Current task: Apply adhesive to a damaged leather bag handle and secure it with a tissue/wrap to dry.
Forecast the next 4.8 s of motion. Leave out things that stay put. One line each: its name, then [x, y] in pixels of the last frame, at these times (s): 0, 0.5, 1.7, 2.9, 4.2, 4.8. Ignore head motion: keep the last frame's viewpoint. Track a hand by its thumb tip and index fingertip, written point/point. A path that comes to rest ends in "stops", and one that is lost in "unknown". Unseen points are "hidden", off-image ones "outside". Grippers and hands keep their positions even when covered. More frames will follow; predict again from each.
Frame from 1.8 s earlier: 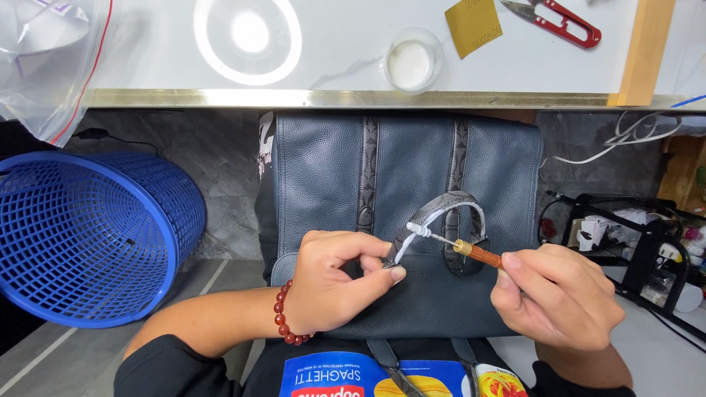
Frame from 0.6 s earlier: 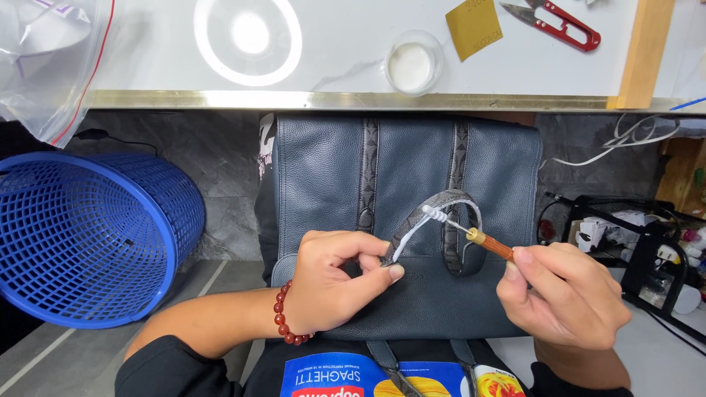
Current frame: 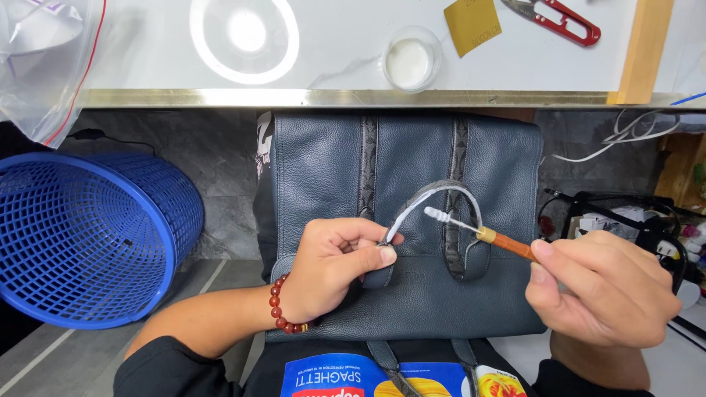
wooden-handled glue applicator: [501, 240] [500, 227] [487, 245] [515, 233] [464, 89] [489, 67]
right hand: [539, 252]/[545, 239] [538, 246]/[541, 232] [522, 254]/[525, 244] [553, 246]/[560, 230] [479, 110]/[486, 78] [533, 76]/[534, 76]

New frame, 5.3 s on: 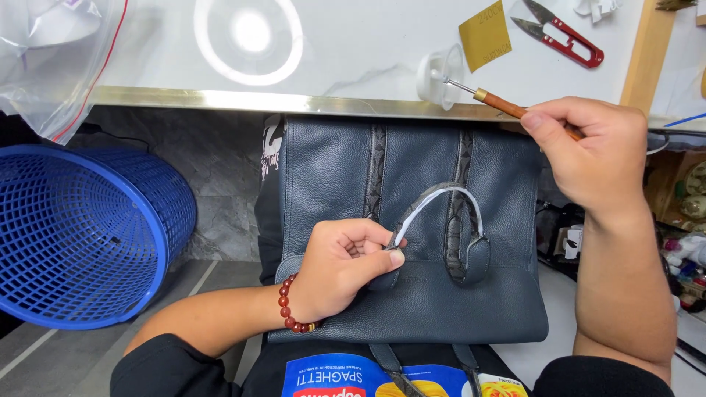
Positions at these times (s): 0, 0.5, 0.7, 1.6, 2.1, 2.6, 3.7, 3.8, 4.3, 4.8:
wooden-handled glue applicator: [505, 106] [511, 106] [509, 108] [502, 240] [486, 248] [484, 251] [511, 251] [511, 254] [505, 252] [514, 248]
small clear plastic glue cup: [440, 77] [426, 72] stops
right hand: [532, 114]/[532, 119] [545, 109]/[526, 131] [542, 111]/[522, 138] [514, 244]/[538, 238] [501, 256]/[524, 254] [500, 260]/[523, 256] [521, 263]/[550, 256] [520, 267]/[550, 260] [520, 261]/[546, 257] [525, 259]/[548, 256]

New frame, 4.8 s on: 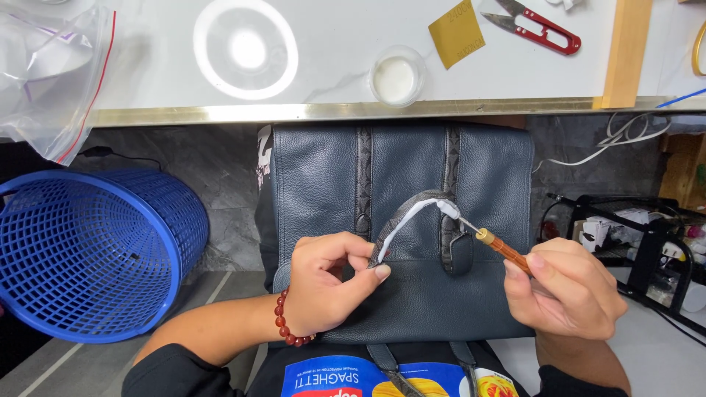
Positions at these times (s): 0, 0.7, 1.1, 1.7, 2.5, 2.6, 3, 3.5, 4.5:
wooden-handled glue applicator: [499, 246] [493, 253] [488, 251] [492, 249] [487, 255] [490, 252] [492, 250] [518, 272] [543, 197]
left hand: [383, 270]/[381, 259] [385, 271]/[381, 262] [385, 271]/[380, 261] [387, 271]/[380, 261] [386, 269]/[381, 259] [386, 270]/[383, 259] [384, 270]/[381, 257] [388, 269]/[384, 255] [388, 264]/[396, 247]
right hand: [510, 256]/[532, 252] [511, 264]/[532, 258] [506, 263]/[525, 255] [507, 265]/[528, 258] [507, 267]/[527, 258] [505, 266]/[526, 258] [508, 264]/[529, 257] [530, 277]/[557, 266] [611, 192]/[594, 167]

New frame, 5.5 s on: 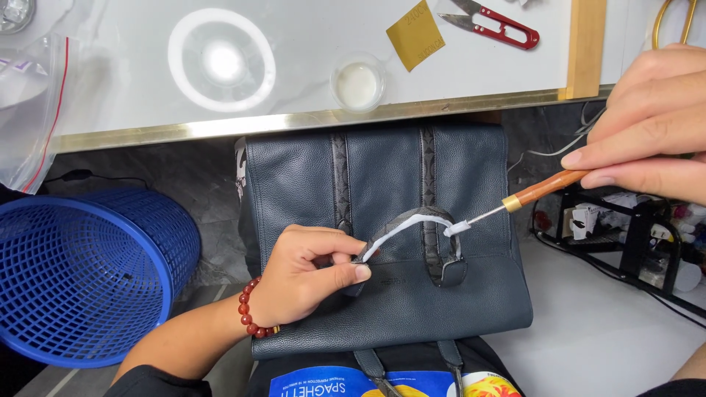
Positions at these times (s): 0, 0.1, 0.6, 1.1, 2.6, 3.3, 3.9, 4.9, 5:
wooden-handled glue applicator: [529, 194] [522, 188] [520, 183] [530, 188] [529, 190] [519, 217] [515, 204] [515, 200] [515, 195]
right hand: [595, 187]/[572, 165] [590, 185]/[569, 159] [587, 179]/[569, 155] [599, 184]/[578, 161] [596, 187]/[576, 163] [571, 204]/[549, 188] [566, 190]/[546, 171] [566, 189]/[546, 173] [569, 184]/[549, 167]

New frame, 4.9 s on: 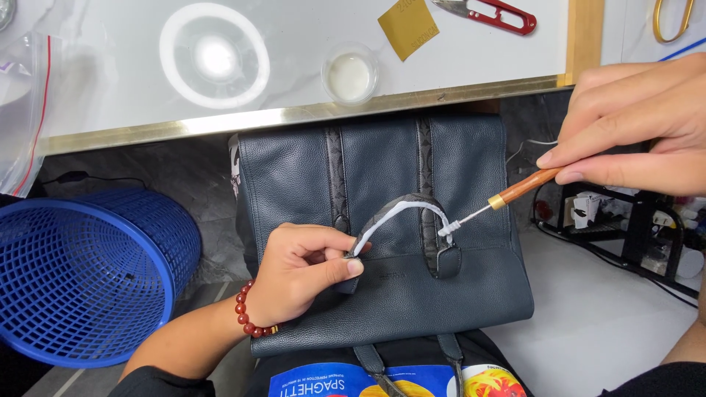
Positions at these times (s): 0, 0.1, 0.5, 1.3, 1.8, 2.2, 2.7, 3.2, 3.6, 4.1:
wooden-handled glue applicator: [514, 192] [514, 187] [519, 192] [510, 175] [522, 153] [509, 91] [419, 75] [412, 44] [397, 51] [402, 51]
dark blue leather bag with handle: [383, 232] [383, 232] [383, 233] [382, 233] [381, 234] [373, 237] [378, 239] [383, 244] [395, 240] [399, 243]
left hand: [355, 269]/[362, 251] [354, 269]/[363, 251] [356, 271]/[363, 254] [358, 274]/[363, 256] [353, 263]/[362, 247] [350, 255]/[351, 243] [347, 255]/[350, 241] [347, 255]/[352, 242] [348, 255]/[354, 239] [344, 251]/[350, 234]
right hand: [566, 179]/[545, 163] [568, 174]/[548, 157] [575, 177]/[552, 160] [566, 156]/[541, 143] [573, 154]/[559, 134] [517, 126]/[521, 106] [436, 85]/[434, 66] [432, 57]/[429, 35] [427, 64]/[430, 38] [449, 62]/[470, 26]

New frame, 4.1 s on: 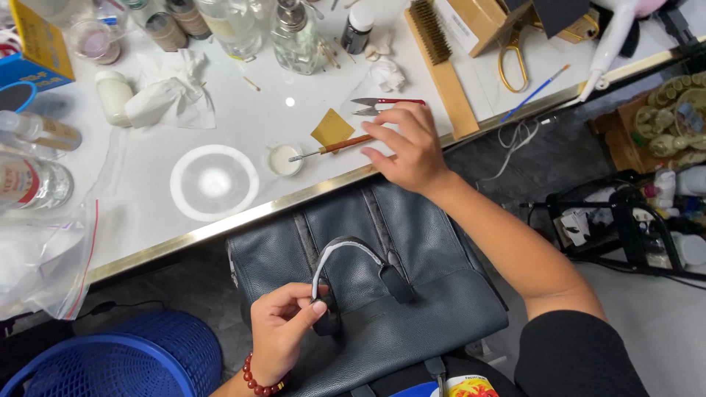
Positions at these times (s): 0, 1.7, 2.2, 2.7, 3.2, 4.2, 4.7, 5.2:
dark blue leather bag with handle: [366, 289] [337, 301] [328, 307] [307, 308] [299, 301] [293, 291] stops
white tissue sheet: [172, 95] [172, 95] [172, 95] [228, 131] [256, 293] [258, 310] [265, 319] [281, 308]
left hand: [321, 306]/[325, 290] [314, 304]/[320, 291] [309, 312]/[314, 298] [314, 336]/[308, 321] [311, 342]/[312, 323] [309, 345]/[313, 323] [307, 346]/[308, 335] [312, 344]/[317, 330]

